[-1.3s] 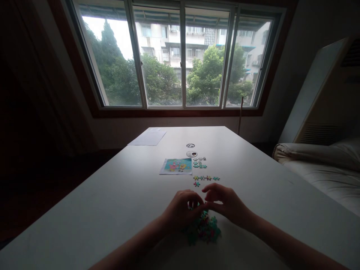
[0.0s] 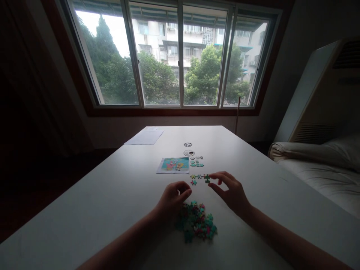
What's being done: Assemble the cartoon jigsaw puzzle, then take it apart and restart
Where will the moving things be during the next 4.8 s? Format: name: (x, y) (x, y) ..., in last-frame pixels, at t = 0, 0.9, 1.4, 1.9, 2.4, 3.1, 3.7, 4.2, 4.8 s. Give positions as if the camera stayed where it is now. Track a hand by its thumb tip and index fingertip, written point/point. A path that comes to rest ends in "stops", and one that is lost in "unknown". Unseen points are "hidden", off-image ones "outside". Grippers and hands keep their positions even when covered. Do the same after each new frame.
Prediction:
green jigsaw piece: (207, 179) (207, 169) (202, 160) stops
left hand: (192, 191)/(191, 195) (192, 191)/(191, 196) (192, 191)/(191, 195) (191, 192)/(191, 196) (192, 192)/(191, 196) (192, 192)/(191, 195) (192, 192)/(191, 195) (196, 199)/(196, 200) (196, 194)/(194, 199)
right hand: (211, 185)/(209, 178) (209, 171)/(208, 166) (202, 162)/(203, 160) (202, 162)/(201, 160) (203, 174)/(200, 174) (206, 209)/(200, 204) (208, 211)/(202, 206) (205, 195)/(204, 193) (208, 190)/(205, 188)

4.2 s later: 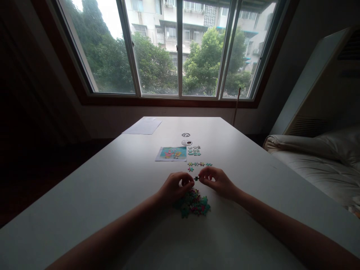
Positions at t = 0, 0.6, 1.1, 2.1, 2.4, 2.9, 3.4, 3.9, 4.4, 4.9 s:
green and orange jigsaw piece: (196, 178) (194, 176) (196, 176) (201, 170) (199, 171) stops
magenta jigsaw piece: hidden hidden hidden hidden hidden hidden hidden (200, 185) (198, 179) (197, 178)
left hand: (192, 183)/(192, 184) (192, 179)/(190, 184) (193, 180)/(190, 185) (188, 177)/(186, 181) (188, 176)/(186, 181) (189, 176)/(186, 182) (189, 177)/(186, 182) (189, 177)/(188, 181) (194, 184)/(196, 179) (193, 183)/(194, 177)
right hand: (200, 180)/(200, 178) (203, 176)/(201, 174) (203, 177)/(202, 177) (206, 170)/(206, 170) (204, 172)/(202, 172) (202, 175)/(197, 172) (201, 199)/(200, 196) (204, 185)/(203, 185) (204, 179)/(203, 179) (204, 179)/(203, 178)

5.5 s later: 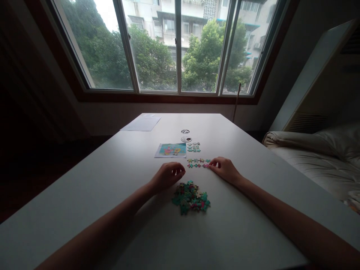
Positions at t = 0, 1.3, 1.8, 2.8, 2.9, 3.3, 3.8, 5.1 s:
pink and teal jigsaw piece: hidden hidden (195, 179) (206, 165) (208, 163) (215, 167) (214, 167) hidden
left hand: (183, 172)/(184, 175) (195, 192)/(194, 193) (193, 180)/(195, 179) (182, 174)/(184, 175) (182, 174)/(184, 175) (181, 174)/(184, 176) (181, 179)/(183, 180) (178, 184)/(183, 185)
right hand: (210, 166)/(210, 166) (208, 170)/(205, 169) (199, 184)/(199, 184) (213, 168)/(210, 168) (214, 167)/(213, 168) (218, 167)/(218, 168) (215, 168)/(212, 170) (211, 170)/(204, 170)

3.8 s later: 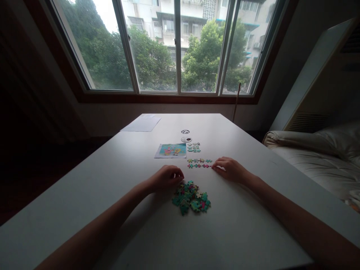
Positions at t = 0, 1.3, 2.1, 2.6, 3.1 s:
dark jigsaw piece: hidden (181, 185) (183, 178) (192, 176) (195, 178)
left hand: (181, 179)/(183, 181) (178, 184)/(183, 185) (184, 180)/(183, 177) (191, 171)/(190, 167) (195, 179)/(195, 175)
right hand: (215, 168)/(212, 170) (211, 170)/(204, 170) (207, 176)/(201, 175) (197, 182)/(195, 181) (200, 177)/(199, 180)

